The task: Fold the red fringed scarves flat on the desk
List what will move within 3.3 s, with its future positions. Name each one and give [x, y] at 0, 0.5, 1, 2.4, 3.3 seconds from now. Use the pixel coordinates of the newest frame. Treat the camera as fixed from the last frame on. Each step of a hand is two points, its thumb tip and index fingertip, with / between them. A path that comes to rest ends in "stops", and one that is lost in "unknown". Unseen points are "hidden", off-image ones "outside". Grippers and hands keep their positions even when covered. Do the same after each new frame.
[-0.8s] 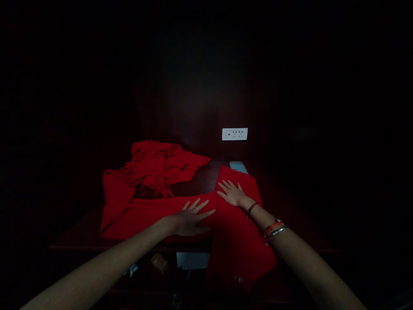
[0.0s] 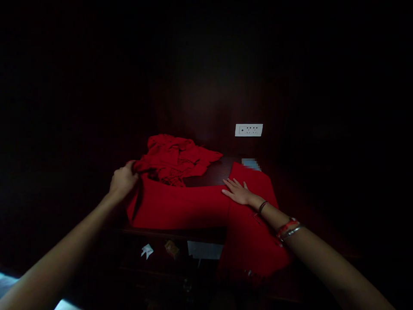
red fringed scarf: [223, 209] [252, 211] [260, 212] [237, 204] [236, 202]
left hand: [138, 173]/[136, 161] [258, 187]/[260, 155] [234, 175]/[236, 171] [211, 183]/[212, 175] [211, 181]/[211, 180]
right hand: [223, 190]/[224, 180] [258, 164]/[254, 154] [312, 182]/[312, 175] [240, 181]/[240, 180] [243, 184]/[242, 185]

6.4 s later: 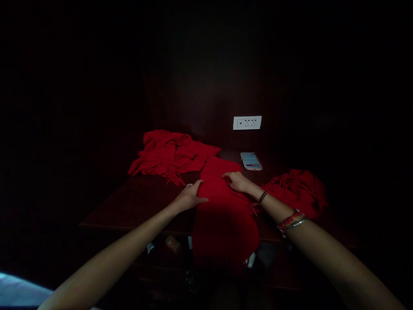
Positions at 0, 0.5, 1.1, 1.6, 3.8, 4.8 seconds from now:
red fringed scarf: [229, 200] [232, 200] [236, 199] [235, 193] [230, 206] [281, 198]
left hand: [204, 196]/[202, 183] [219, 185]/[217, 176] [222, 195]/[218, 175] [221, 195]/[219, 180] [181, 175]/[185, 172] [259, 178]/[257, 170]
right hand: [230, 183]/[222, 178] [239, 184]/[232, 175] [287, 185]/[281, 178] unknown

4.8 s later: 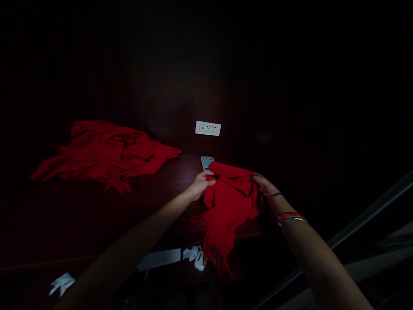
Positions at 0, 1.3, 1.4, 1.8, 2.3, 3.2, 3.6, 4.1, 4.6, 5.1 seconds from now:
red fringed scarf: [231, 198] [197, 195] [195, 193] [194, 202] [194, 206] [185, 211] [186, 208] [188, 201] [190, 206] [189, 209]
left hand: [213, 181]/[213, 172] [160, 165]/[155, 169] [150, 153]/[143, 156] [153, 187]/[156, 178] [173, 181]/[173, 177] [159, 194]/[158, 185] [172, 188]/[175, 180] [181, 192]/[183, 180] [184, 204]/[193, 199] [188, 194]/[192, 193]
right hand: [245, 180]/[242, 174] [222, 173]/[222, 166] [222, 176]/[220, 169] [216, 187]/[214, 179] [217, 186]/[215, 179] [222, 199]/[224, 177] [219, 201]/[219, 187] [229, 211]/[213, 199] [233, 224]/[229, 233] [233, 209]/[225, 210]

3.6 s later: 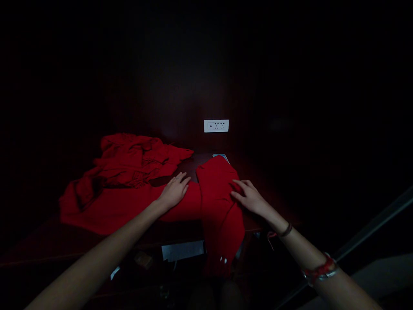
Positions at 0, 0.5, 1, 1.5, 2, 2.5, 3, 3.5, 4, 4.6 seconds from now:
red fringed scarf: [203, 203] [204, 197] [206, 201] [206, 204] [207, 199] [203, 199] [203, 198] [198, 196] [198, 194] [202, 199]
left hand: [189, 186]/[191, 178] [197, 189]/[198, 178] [201, 200]/[209, 195] [204, 190]/[207, 189] [206, 186]/[205, 176] [192, 180]/[189, 173] [190, 180]/[189, 174] unknown
right hand: [234, 195]/[233, 182] [246, 204]/[228, 194] [251, 216]/[247, 224] [249, 202]/[241, 203] [220, 184]/[221, 176] [209, 185]/[207, 177] [202, 184]/[197, 184] [205, 185]/[199, 185] [197, 175]/[195, 173] [231, 201]/[226, 194]

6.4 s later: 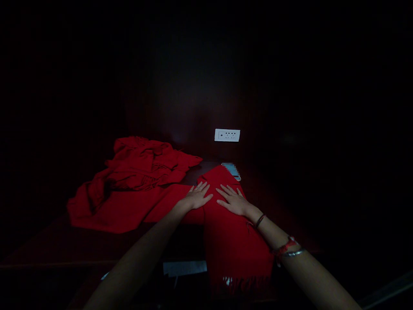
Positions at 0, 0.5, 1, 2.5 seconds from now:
red fringed scarf: [210, 212] [208, 210] [207, 208] [229, 215]
right hand: [218, 201]/[216, 188] [218, 202]/[216, 189] [216, 202]/[214, 189] [272, 173]/[270, 158]

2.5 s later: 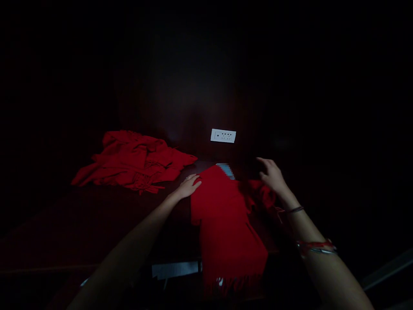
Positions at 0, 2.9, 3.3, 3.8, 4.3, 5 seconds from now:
red fringed scarf: [225, 215] [211, 192] [208, 209] [204, 192] [201, 215] [193, 209]
left hand: [201, 185]/[200, 178] [161, 155]/[171, 149] [194, 178]/[189, 188] [194, 159]/[194, 156] [187, 196]/[188, 190] [192, 175]/[194, 171]
right hand: [267, 174]/[265, 160] [232, 174]/[231, 166] [230, 189]/[226, 185] [228, 173]/[224, 159] [228, 200]/[222, 190] [195, 168]/[196, 163]

